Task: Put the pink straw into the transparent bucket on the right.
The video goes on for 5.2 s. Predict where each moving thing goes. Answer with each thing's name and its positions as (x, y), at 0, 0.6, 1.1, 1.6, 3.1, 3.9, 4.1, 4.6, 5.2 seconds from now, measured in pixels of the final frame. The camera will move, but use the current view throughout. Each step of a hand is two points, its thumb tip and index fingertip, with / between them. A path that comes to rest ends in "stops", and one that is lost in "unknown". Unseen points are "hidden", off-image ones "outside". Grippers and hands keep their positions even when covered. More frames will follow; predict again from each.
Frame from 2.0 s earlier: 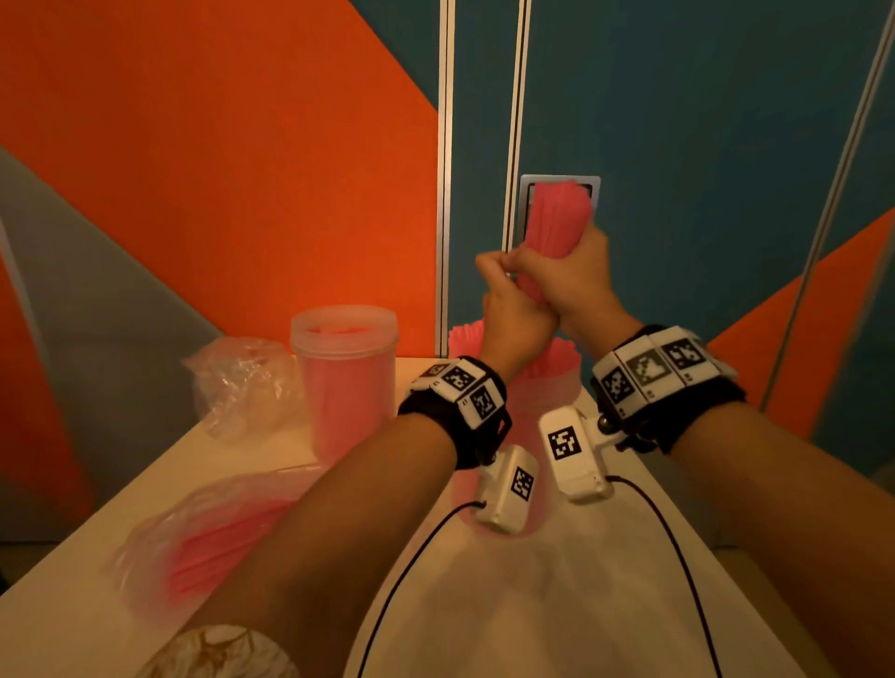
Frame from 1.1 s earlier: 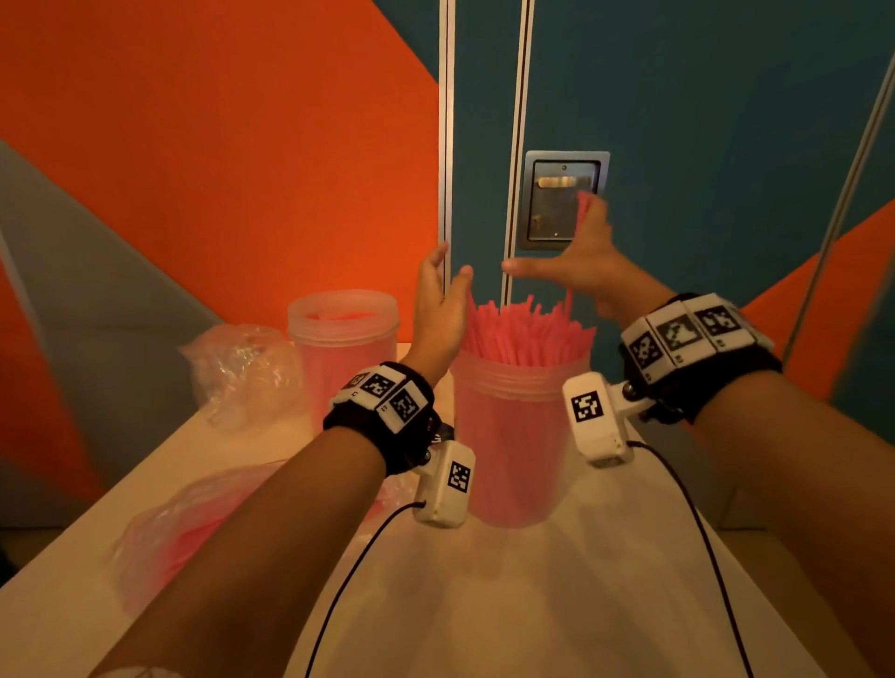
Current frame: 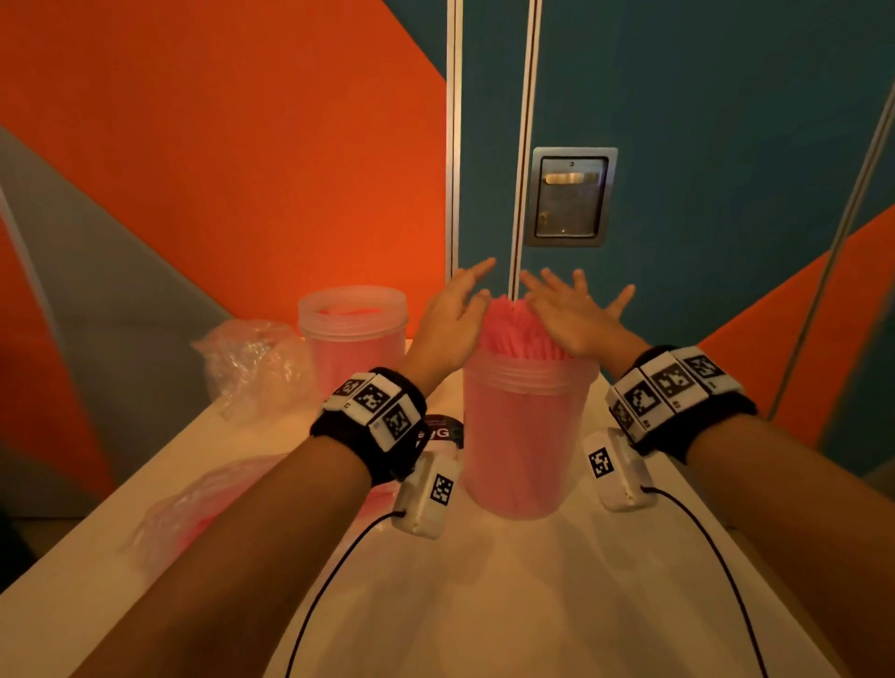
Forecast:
thick bundle of pink straws: (210, 521) (210, 521) (266, 506) (266, 512) (224, 448) (216, 440) (208, 445) (130, 462) (287, 378)
clear plastic straw bag: (210, 510) (256, 510) (292, 500) (291, 506) (206, 517) stops
left hand: (482, 292)/(492, 260) (326, 522)/(337, 526) (300, 534)/(311, 485) (311, 532)/(320, 492) (272, 458)/(280, 436) (279, 443)/(282, 427) (261, 447)/(268, 428) (177, 456)/(189, 434) (352, 324)/(353, 325)
right hand: (525, 290)/(521, 275) (333, 502)/(337, 498) (360, 498)/(344, 478) (332, 516)/(334, 504) (308, 521)/(297, 488) (293, 520)/(297, 506) (300, 510)/(290, 508) (287, 425)/(283, 412) (357, 336)/(354, 320)

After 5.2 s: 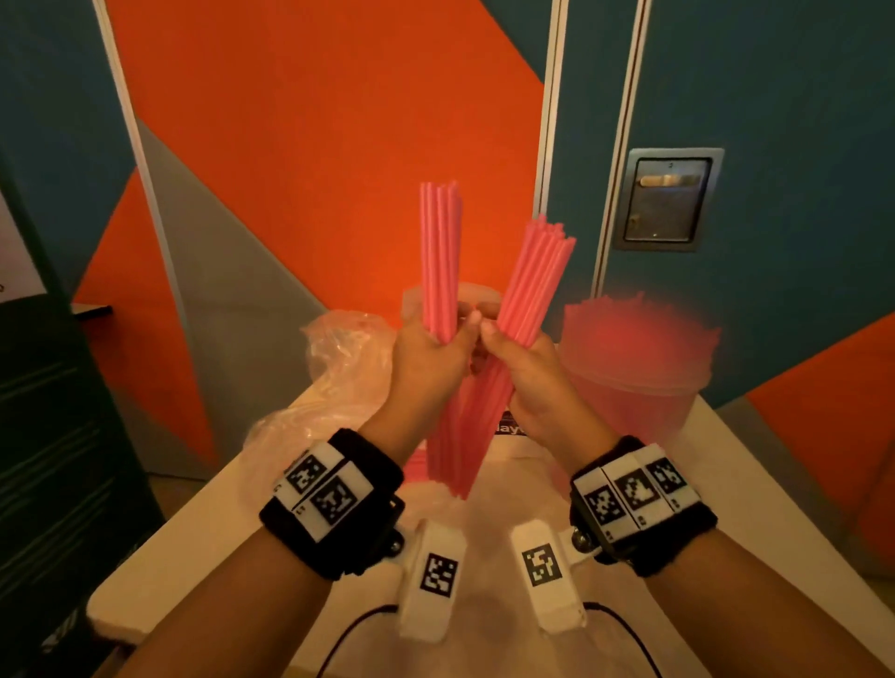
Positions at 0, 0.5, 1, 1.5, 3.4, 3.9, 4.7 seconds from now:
thick bundle of pink straws: (468, 350) (575, 410) (581, 416) (571, 411) (558, 436) (553, 435) (550, 442)
left hand: (478, 314)/(478, 315) (563, 358)/(587, 372) (561, 382)/(522, 347) (640, 391)/(586, 307) (590, 429)/(559, 390) (579, 423)/(550, 389) (577, 416)/(541, 367)
right hand: (478, 325)/(474, 311) (584, 367)/(557, 372) (541, 391)/(539, 382) (534, 403)/(538, 370) (544, 506)/(535, 477) (598, 271)/(582, 279) (516, 359)/(518, 367)

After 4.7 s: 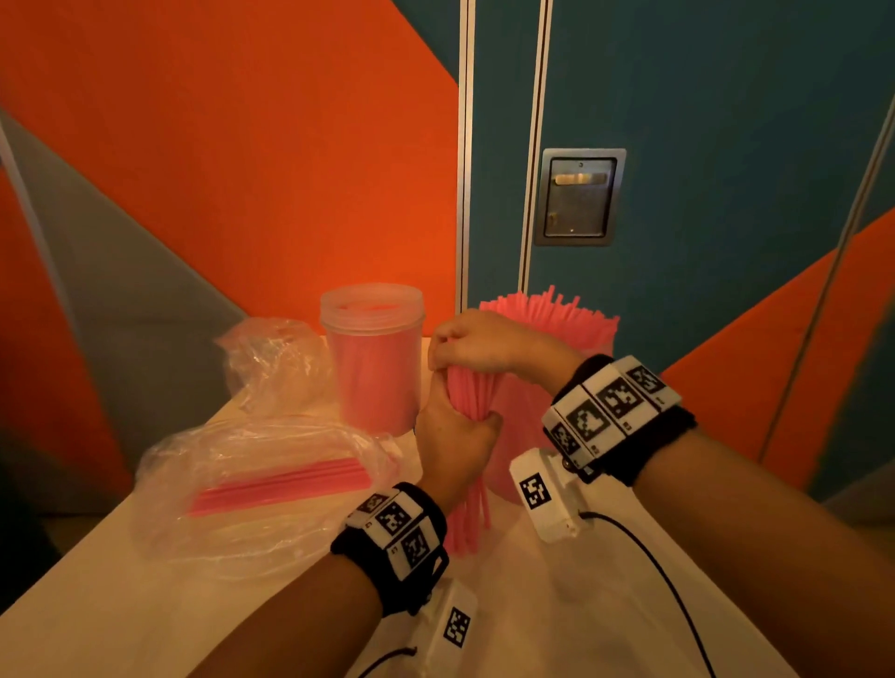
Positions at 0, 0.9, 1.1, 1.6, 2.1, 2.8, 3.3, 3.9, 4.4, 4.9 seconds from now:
thick bundle of pink straws: (468, 440) (618, 171) (681, 95) (620, 222) (546, 302) hidden hidden hidden hidden hidden
left hand: (495, 412)/(459, 365) (544, 299)/(526, 236) (584, 239)/(574, 186) (609, 317)/(592, 272) (535, 239)/(533, 218) (494, 246)/(482, 235) (607, 309)/(563, 249) (515, 283)/(519, 292) (517, 289)/(523, 315) (407, 300)/(425, 309)
right hand: (428, 360)/(433, 368) (616, 87)/(637, 86) (684, 6)/(701, 10) (618, 157)/(640, 145) (526, 318)/(525, 301) (581, 254)/(579, 258) (572, 247)/(547, 289) (534, 288)/(519, 286) (541, 283)/(534, 281) (470, 272)/(450, 276)

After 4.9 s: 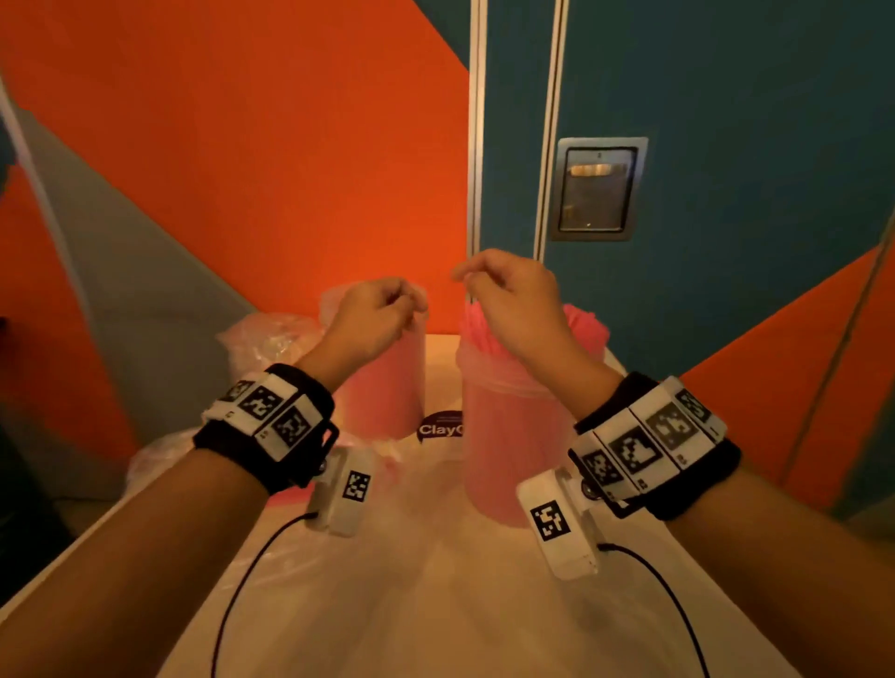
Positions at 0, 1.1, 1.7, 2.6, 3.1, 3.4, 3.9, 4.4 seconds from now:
thin bundle of pink straws: (294, 493) (364, 473) (357, 496) (309, 452) (281, 442) (268, 438) (303, 386) (471, 443)
clear plastic straw bag: (259, 496) (335, 490) (341, 483) (305, 477) (252, 475) (264, 488) (331, 490) (262, 479)
left hand: (406, 300)/(424, 310) (355, 473)/(369, 447) (358, 504)/(347, 488) (305, 458)/(306, 461) (307, 444)/(303, 449) (293, 444)/(297, 445) (332, 374)/(335, 392) (511, 424)/(505, 447)
right hand: (471, 272)/(449, 276) (396, 558)/(374, 542) (406, 467)/(397, 468) (327, 434)/(341, 439) (307, 498)/(306, 367) (367, 464)/(357, 354) (382, 437)/(405, 347) (457, 301)/(479, 223)

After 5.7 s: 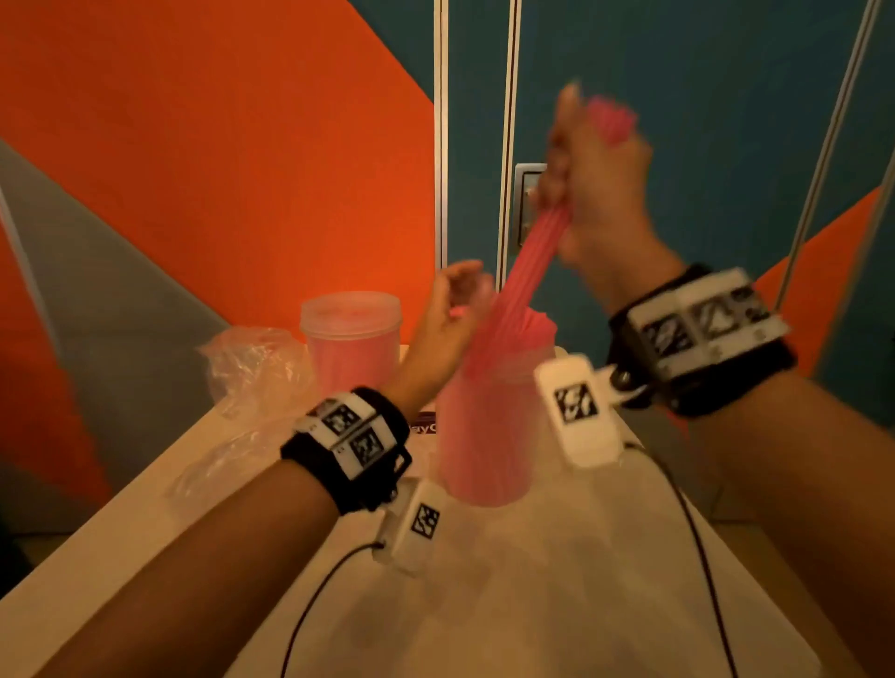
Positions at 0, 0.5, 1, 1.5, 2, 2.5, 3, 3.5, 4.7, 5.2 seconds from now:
thin bundle of pink straws: (545, 240) (549, 255) (545, 283) (579, 241) hidden hidden hidden hidden hidden hidden
open transparent bucket of straws: (492, 422) (492, 422) (492, 422) (492, 422) (492, 422) (492, 422) (494, 309) (483, 350) (491, 399) (493, 407)
left hand: (502, 282)/(486, 264) (489, 294)/(494, 285) (469, 285)/(483, 279) (460, 285)/(472, 280) (446, 274)/(460, 269) (441, 272)/(456, 282) (405, 265)/(448, 270) (405, 295)/(444, 294) (429, 308)/(455, 319) (433, 312)/(452, 324)
right hand: (561, 93)/(567, 137) (572, 165)/(572, 188) (539, 235)/(558, 220) (591, 152)/(610, 148) (495, 262)/(545, 211) (529, 262)/(524, 265) (524, 253)/(534, 272) (548, 269)/(520, 276) (551, 297)/(529, 318) (546, 299)/(527, 325)

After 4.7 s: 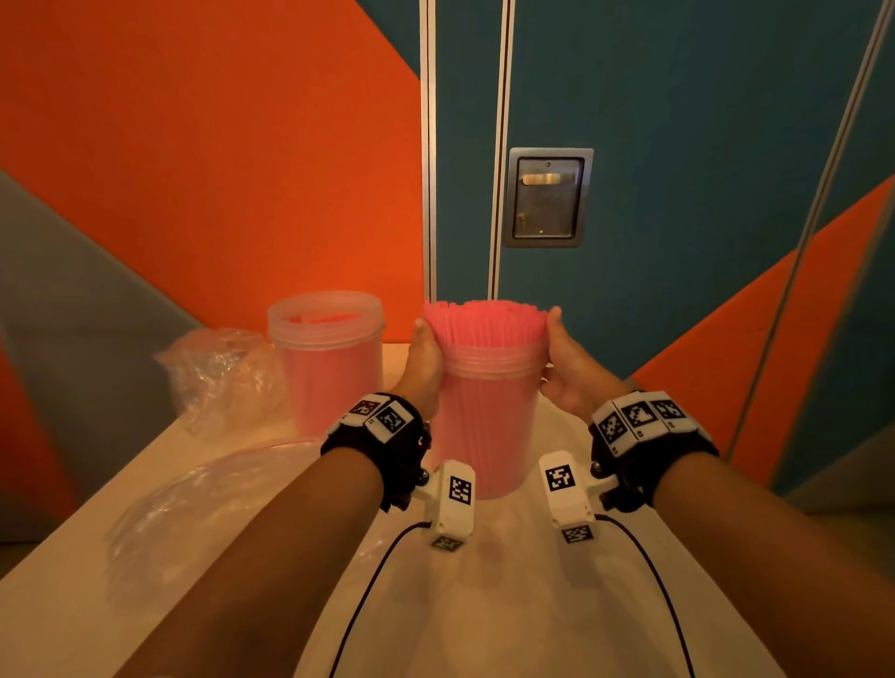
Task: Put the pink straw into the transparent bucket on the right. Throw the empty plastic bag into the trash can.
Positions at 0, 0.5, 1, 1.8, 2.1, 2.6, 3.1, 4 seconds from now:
open transparent bucket of straws: (484, 412) (486, 420) (501, 428) stops
clear plastic straw bag: (224, 514) (224, 514) (224, 514) (133, 571) (108, 513) outside outside outside
left hand: (414, 314)/(443, 324) (419, 319)/(441, 329) (368, 353)/(385, 340) (177, 539)/(151, 467) (247, 509)/(266, 459) (213, 498)/(132, 397) outside (93, 413)/(94, 409)
right hand: (554, 303)/(527, 325) (548, 306)/(525, 332) (518, 324)/(543, 296) (218, 526)/(268, 446) (233, 435)/(247, 424) unknown

